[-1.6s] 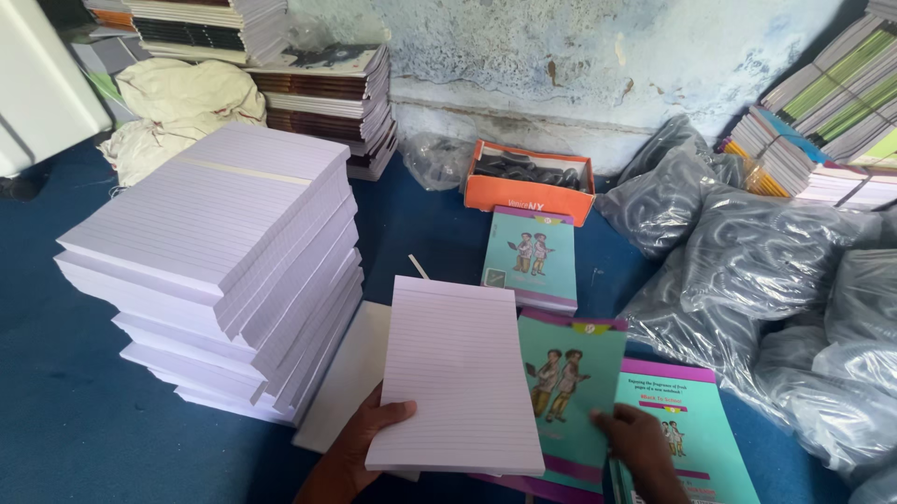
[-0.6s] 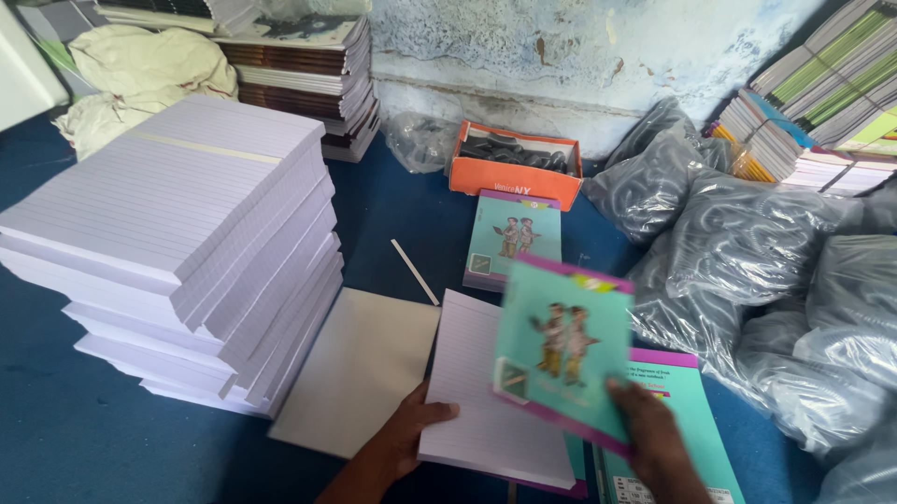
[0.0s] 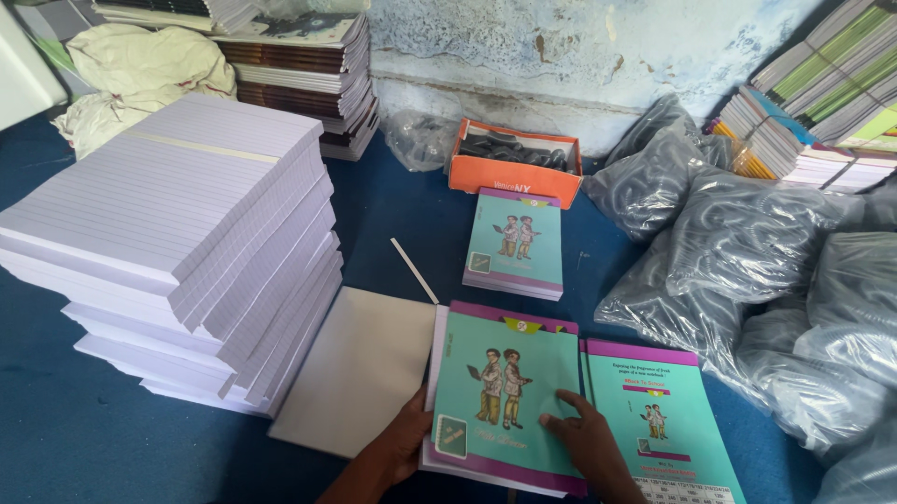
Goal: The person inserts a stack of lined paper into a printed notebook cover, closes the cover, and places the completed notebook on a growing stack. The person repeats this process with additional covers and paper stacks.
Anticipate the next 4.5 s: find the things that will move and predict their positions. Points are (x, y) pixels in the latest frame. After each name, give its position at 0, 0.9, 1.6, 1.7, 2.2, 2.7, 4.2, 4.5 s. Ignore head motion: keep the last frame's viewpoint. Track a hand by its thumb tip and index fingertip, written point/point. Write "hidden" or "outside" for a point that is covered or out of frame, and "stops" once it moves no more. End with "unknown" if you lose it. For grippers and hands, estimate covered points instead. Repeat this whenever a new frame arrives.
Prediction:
stack of lined paper: (498, 399) (499, 403) (500, 406) (501, 406) (498, 400) (493, 383) (475, 360) (502, 381)
teal illustrated front cover: (505, 395) (503, 397) (500, 399) (501, 398) (497, 392) (492, 375) (475, 354) (503, 375)
teal back cover with calendar: (656, 423) (656, 423) (656, 423) (656, 423) (661, 427) (662, 428) (561, 402) (591, 404)
left hand: (456, 406)/(450, 385) (451, 390)/(453, 389) (462, 412)/(450, 389) (460, 412)/(454, 386) (460, 413)/(454, 382) (453, 400)/(450, 375) (435, 379)/(438, 359) (464, 399)/(460, 373)
right hand: (544, 417)/(559, 398) (543, 416)/(556, 394) (536, 420)/(554, 391) (535, 420)/(553, 390) (595, 416)/(629, 404) (602, 434)/(627, 431) (583, 401)/(584, 401) (580, 405)/(576, 406)

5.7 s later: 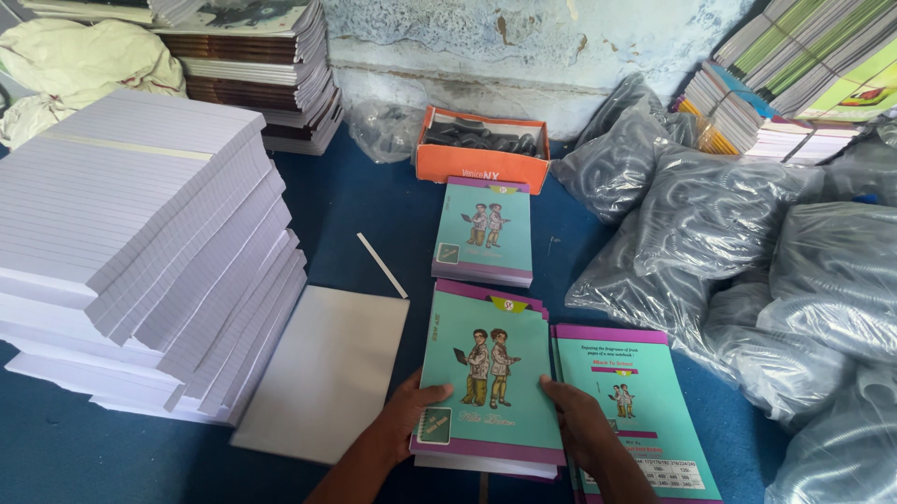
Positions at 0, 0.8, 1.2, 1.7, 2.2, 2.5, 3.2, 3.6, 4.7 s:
left hand: (452, 388)/(449, 369) (452, 392)/(443, 369) (450, 389)/(445, 367) (451, 389)/(441, 365) (450, 389)/(439, 364) (452, 390)/(442, 364) (452, 384)/(445, 389) (393, 393)/(366, 369) (373, 363)/(356, 374)

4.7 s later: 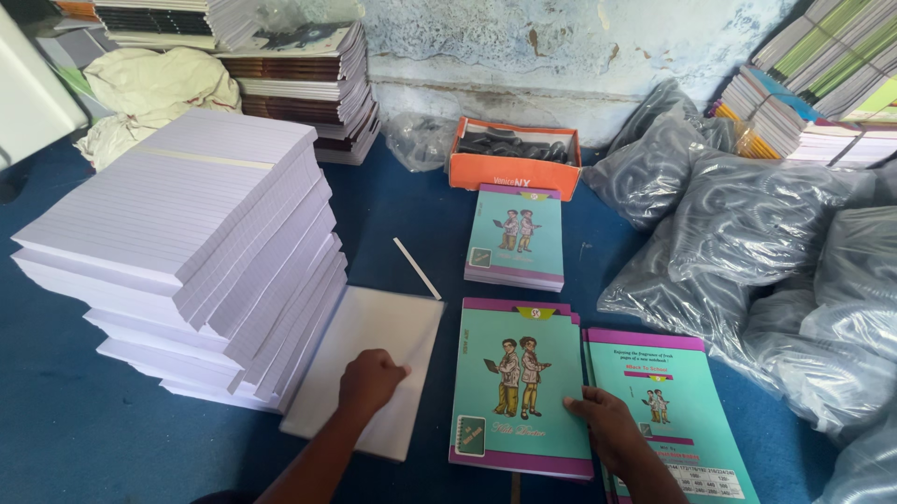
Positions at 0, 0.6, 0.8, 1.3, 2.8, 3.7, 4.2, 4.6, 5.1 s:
stack of lined paper: hidden hidden hidden hidden hidden (525, 388) (529, 384) (534, 379) (552, 382)
teal illustrated front cover: (520, 385) (519, 387) (518, 386) (516, 388) (519, 384) (525, 380) (527, 376) (531, 371) (550, 373)
clear plastic sheet: (367, 368) (394, 365) (435, 367) (501, 386) (518, 384) (525, 380) (527, 376) (531, 371) (550, 374)
left hand: (409, 369)/(393, 380) (444, 363)/(435, 368) (487, 376)/(472, 376) (576, 403)/(543, 400) (489, 389)/(455, 384) (475, 381)/(441, 389) (478, 391)/(479, 402) (500, 409)/(497, 402) (535, 418)/(524, 414)
right hand: (567, 398)/(567, 397) (568, 400)/(568, 400) (566, 400)/(565, 398) (569, 402)/(564, 397) (584, 383)/(564, 395) (570, 398)/(571, 394) (575, 395)/(576, 396) (659, 397)/(605, 395) (604, 398)/(589, 408)

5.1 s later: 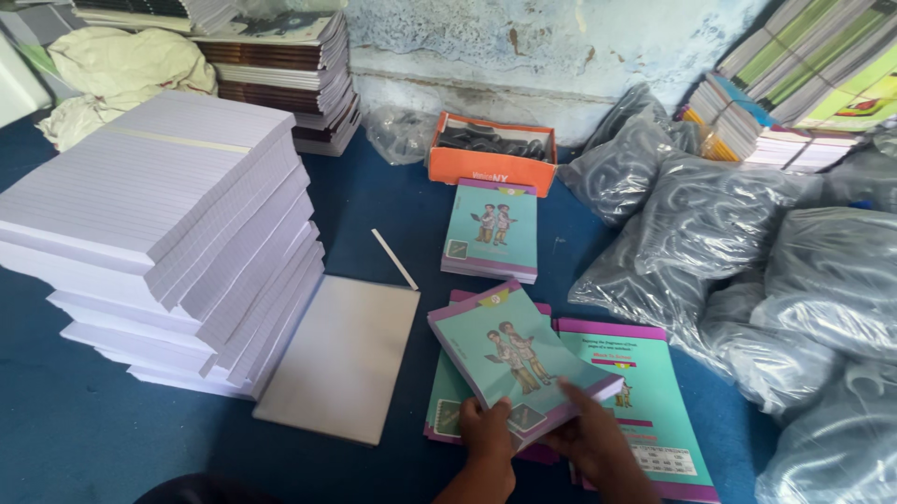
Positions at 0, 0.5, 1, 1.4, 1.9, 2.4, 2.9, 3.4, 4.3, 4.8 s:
stack of lined paper: (521, 367) (528, 365) (502, 372) (506, 317) (512, 336) (511, 339) (510, 341) (515, 333) (507, 335) (503, 338)
teal illustrated front cover: (520, 358) (528, 358) (503, 370) (504, 332) (508, 351) (507, 352) (507, 355) (511, 345) (505, 347) (503, 348)
clear plastic sheet: (520, 358) (528, 358) (503, 370) (504, 332) (508, 351) (507, 352) (507, 355) (511, 345) (505, 347) (503, 348)
left hand: (505, 401)/(495, 398) (484, 374)/(487, 370) (415, 322)/(432, 338) (429, 347)/(430, 332) (437, 356)/(419, 318) (438, 341)/(432, 323) (433, 341)/(433, 327) (440, 337)/(438, 328) (444, 335)/(439, 322) (445, 335)/(438, 319)
right hand: (570, 381)/(556, 392) (578, 390)/(571, 386) (583, 382)/(572, 372) (566, 357)/(563, 346) (574, 371)/(577, 349) (593, 361)/(584, 356) (591, 357)/(584, 349) (585, 358)/(580, 346) (583, 324)/(590, 279) (501, 331)/(501, 287)

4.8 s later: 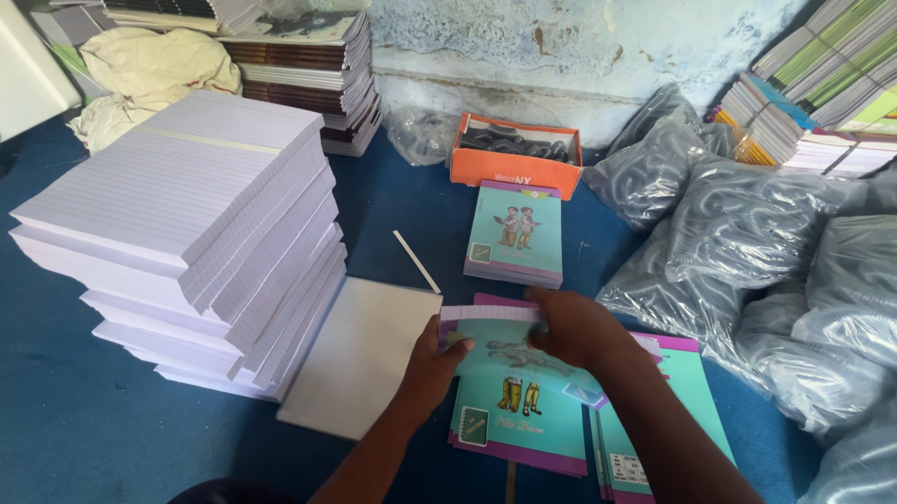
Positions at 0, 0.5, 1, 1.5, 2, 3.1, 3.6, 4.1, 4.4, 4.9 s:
stack of lined paper: (533, 347) (538, 343) (549, 342) (552, 319) (546, 331) (545, 325) (547, 325) (548, 325) (548, 324) hidden
teal illustrated front cover: (533, 358) (538, 348) (549, 348) (546, 330) (541, 342) (541, 336) (543, 337) (542, 337) (541, 337) (534, 339)
clear plastic sheet: (533, 358) (538, 348) (549, 348) (546, 330) (541, 342) (541, 336) (543, 337) (542, 337) (541, 337) (534, 339)
left hand: (472, 342)/(465, 326) (455, 337)/(410, 317) (490, 343)/(493, 329) (486, 328)/(480, 316) stops
right hand: (532, 341)/(532, 294) (546, 332)/(543, 311) (593, 338)/(582, 326) (579, 346)/(578, 344) (567, 352)/(574, 341) (563, 354)/(574, 346) (562, 350)/(572, 341) (561, 352)/(571, 344) stops

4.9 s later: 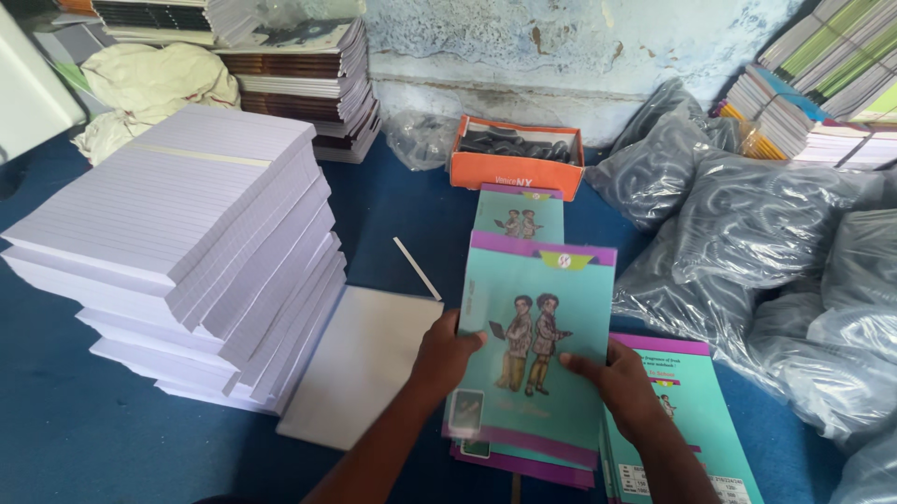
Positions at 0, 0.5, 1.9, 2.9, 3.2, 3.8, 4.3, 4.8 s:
teal illustrated front cover: (534, 344) (520, 403) (518, 398) (522, 349) (527, 284) (532, 223) (528, 221) (525, 227)
clear plastic sheet: (534, 344) (520, 403) (518, 398) (522, 349) (527, 284) (532, 223) (528, 221) (525, 227)
left hand: (482, 337)/(477, 324) (474, 384)/(473, 381) (466, 396)/(461, 390) (463, 342)/(460, 338) (473, 284)/(470, 284) (489, 221)/(483, 219) stops
right hand: (565, 359)/(566, 349) (551, 401)/(558, 403) (581, 403)/(582, 407) (586, 364)/(583, 355) (592, 291)/(589, 286) (580, 221)/(579, 220) (573, 221)/(572, 218) (568, 230)/(567, 226)

